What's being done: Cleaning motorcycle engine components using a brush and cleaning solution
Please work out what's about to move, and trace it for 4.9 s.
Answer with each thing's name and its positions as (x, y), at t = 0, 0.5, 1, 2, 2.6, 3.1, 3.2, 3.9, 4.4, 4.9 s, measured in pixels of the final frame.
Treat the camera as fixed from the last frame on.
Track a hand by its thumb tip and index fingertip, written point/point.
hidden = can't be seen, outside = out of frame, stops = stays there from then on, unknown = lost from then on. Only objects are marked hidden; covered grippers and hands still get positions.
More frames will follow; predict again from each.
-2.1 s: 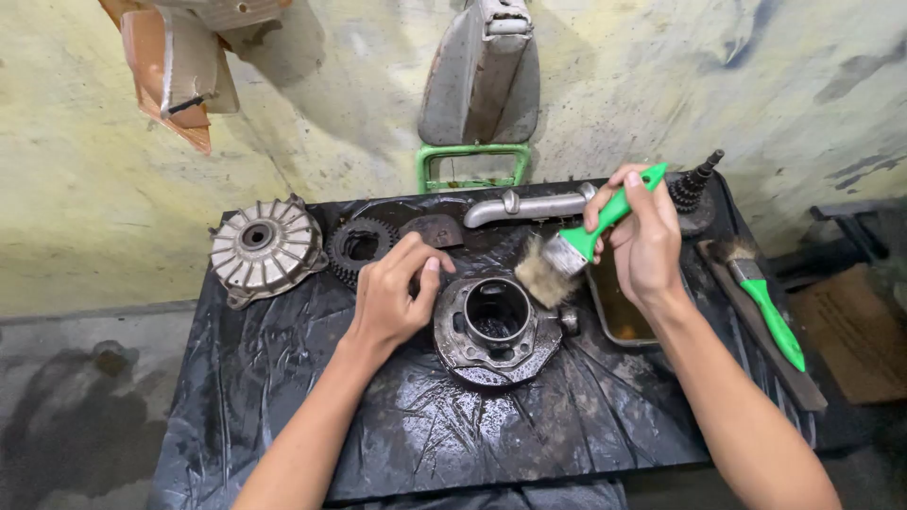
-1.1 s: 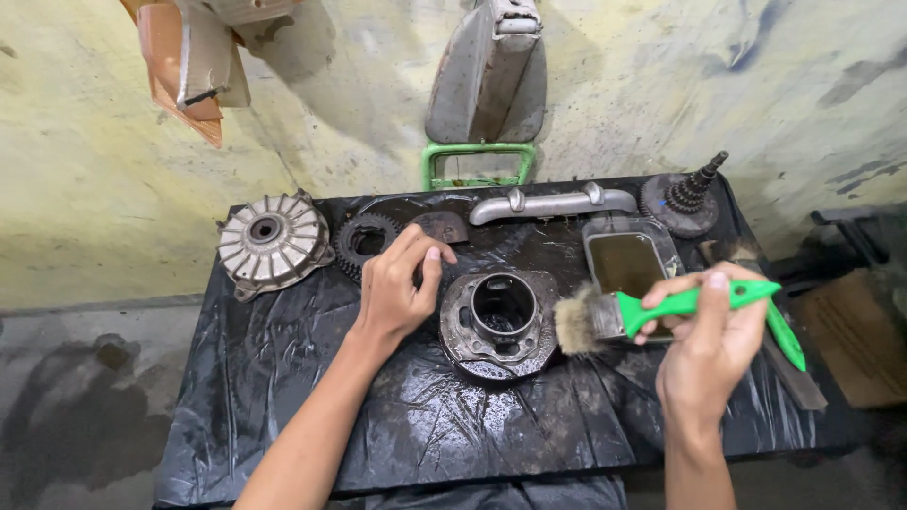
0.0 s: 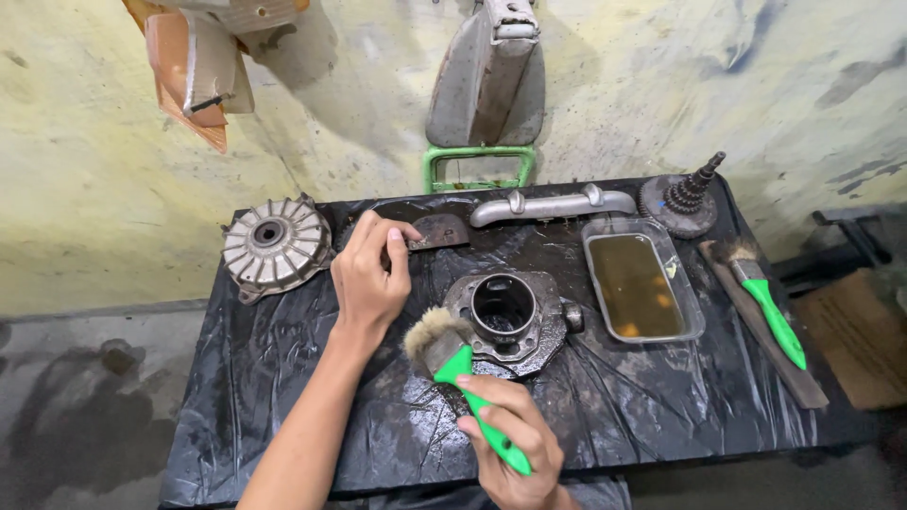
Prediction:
green-handled paintbrush: (461, 374) (464, 393) (462, 312) (533, 222) (586, 222) (600, 249) (597, 243) (590, 254) (589, 293) (612, 309)
left hand: (392, 229)/(414, 238) (391, 227)/(412, 234) (391, 227)/(412, 235) (396, 228)/(416, 238) (408, 231)/(424, 244) (411, 234)/(427, 245) stops
right hand: (462, 425)/(481, 415) (458, 436)/(479, 440) (464, 290)/(460, 265) (551, 176)/(557, 154) (616, 174)/(629, 153) (622, 192)/(623, 168) (627, 188)/(629, 165) (603, 198)/(598, 175) (606, 236)/(601, 211) (656, 258)/(660, 237)

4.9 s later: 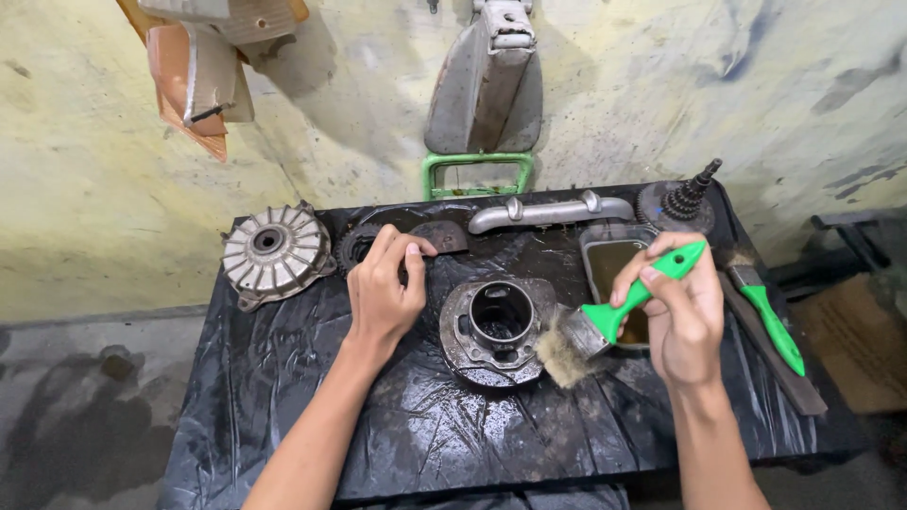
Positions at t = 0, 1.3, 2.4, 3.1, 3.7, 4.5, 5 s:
green-handled paintbrush: (609, 317) (504, 421) (637, 352) (625, 339) (593, 246) (580, 239) (585, 245)
right hand: (652, 267)/(656, 247) (503, 470)/(552, 463) (697, 344)/(729, 342) (676, 314)/(697, 302) (632, 199)/(640, 176) (602, 190)/(596, 176) (601, 193)/(590, 179)

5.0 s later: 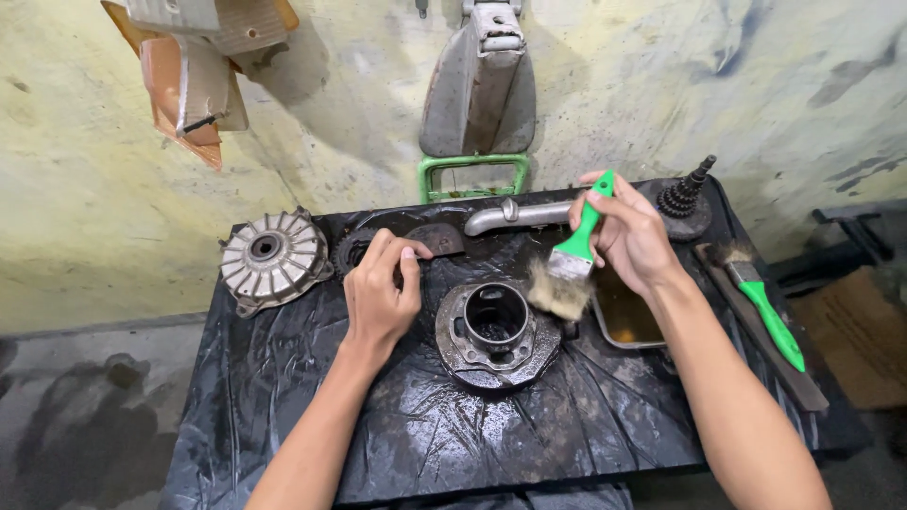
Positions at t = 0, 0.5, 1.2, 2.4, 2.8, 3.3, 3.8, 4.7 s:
green-handled paintbrush: (578, 245) (554, 232) (577, 230) (574, 253) (567, 237) (582, 258) (582, 243) (577, 232)
right hand: (593, 193)/(582, 180) (578, 194)/(579, 184) (604, 183)/(601, 169) (583, 198)/(576, 181) (589, 190)/(586, 172) (593, 198)/(578, 178) (601, 186)/(585, 156) (605, 178)/(595, 165)

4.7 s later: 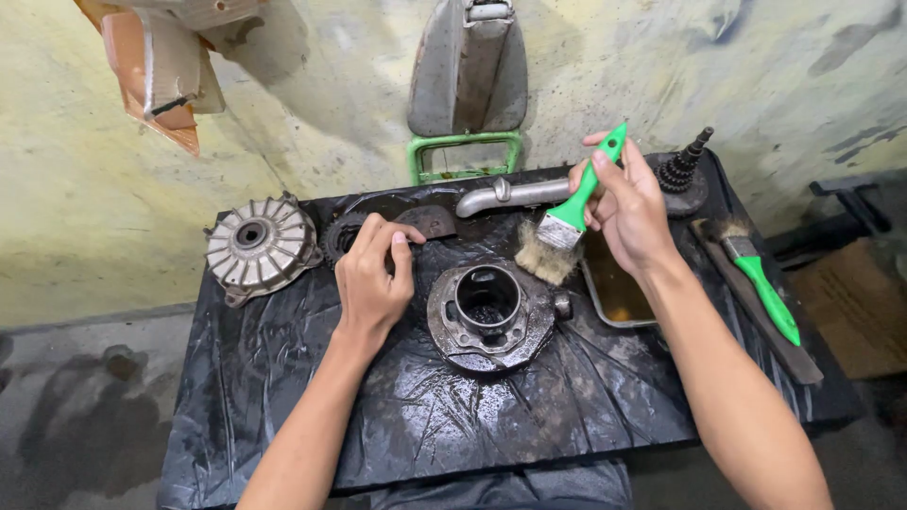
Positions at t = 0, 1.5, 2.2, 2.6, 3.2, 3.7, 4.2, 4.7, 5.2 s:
green-handled paintbrush: (571, 211) (572, 253) (563, 259) (577, 235) (608, 298) (621, 304) (601, 357) (585, 375) (610, 263)
right hand: (600, 153)/(589, 140) (566, 192)/(566, 180) (555, 203)/(559, 189) (579, 176)/(590, 166) (650, 251)/(670, 244) (673, 264)/(700, 272) (662, 334)/(689, 339) (641, 367)/(663, 362) (652, 227)/(668, 217)

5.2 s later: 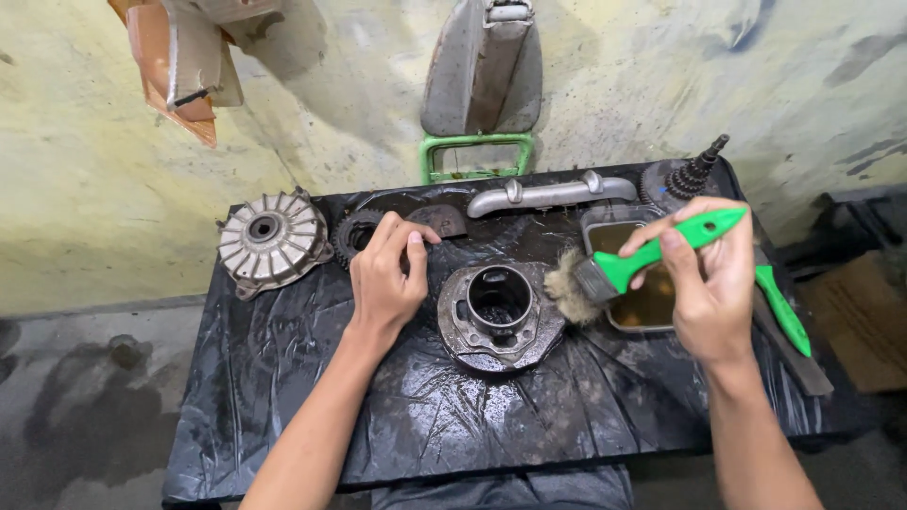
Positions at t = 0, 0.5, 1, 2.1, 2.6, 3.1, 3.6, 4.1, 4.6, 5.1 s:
green-handled paintbrush: (624, 266) (579, 218) (563, 224) (608, 276) (608, 322) (534, 388) (509, 388) (511, 396) (462, 372) (451, 318)
left hand: (414, 234)/(433, 241) (415, 232)/(433, 244) (414, 230)/(433, 243) (415, 233)/(433, 242) (415, 234)/(433, 241) (416, 234)/(433, 243) (416, 236)/(434, 243) (416, 235)/(433, 241) (410, 232)/(430, 238) (390, 223)/(411, 230)
right hand: (668, 231)/(684, 222) (601, 156)/(602, 144) (580, 163)/(575, 150) (660, 234)/(693, 239) (656, 316)/(694, 312) (510, 430)/(536, 429) (486, 426)/(498, 424) (511, 447)/(512, 441) (451, 427)/(447, 423) (446, 321)/(459, 303)

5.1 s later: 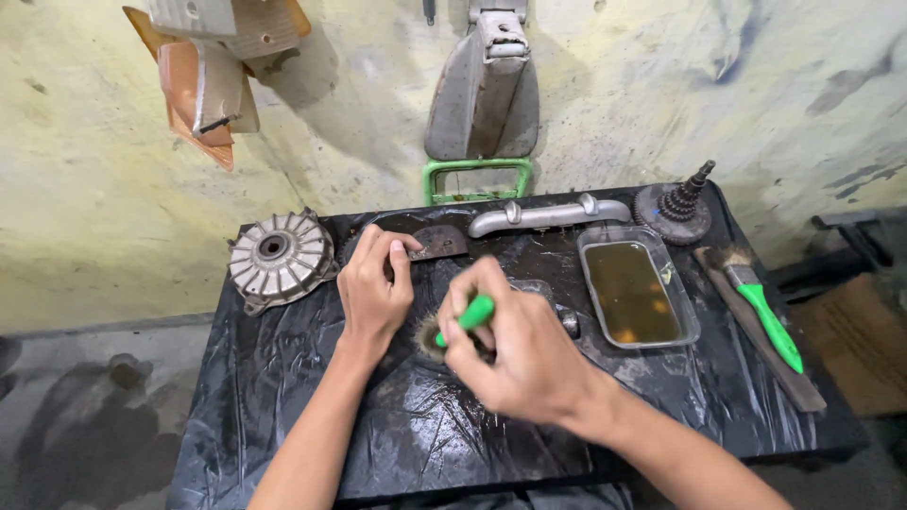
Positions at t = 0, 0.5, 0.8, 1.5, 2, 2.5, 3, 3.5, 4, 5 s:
green-handled paintbrush: (453, 329) (460, 258) (506, 231) (456, 273) (454, 295) (540, 394) (585, 399) (551, 408) (599, 401) (617, 312)
left hand: (395, 242)/(415, 249) (397, 241)/(417, 252) (398, 241)/(417, 251) (389, 236)/(408, 246) (389, 236)/(409, 244) (395, 241)/(414, 248) (397, 243)/(416, 250) (398, 243)/(419, 249) (399, 243)/(420, 250) (430, 259)/(442, 270)
right hand: (449, 331)/(460, 314) (446, 224)/(445, 212) (499, 193)/(503, 179) (441, 246)/(444, 228) (435, 302)/(436, 284) (561, 404)/(573, 403) (608, 417)/(607, 409) (586, 420)/(576, 413) (649, 418)/(639, 409) (667, 306)/(667, 291)

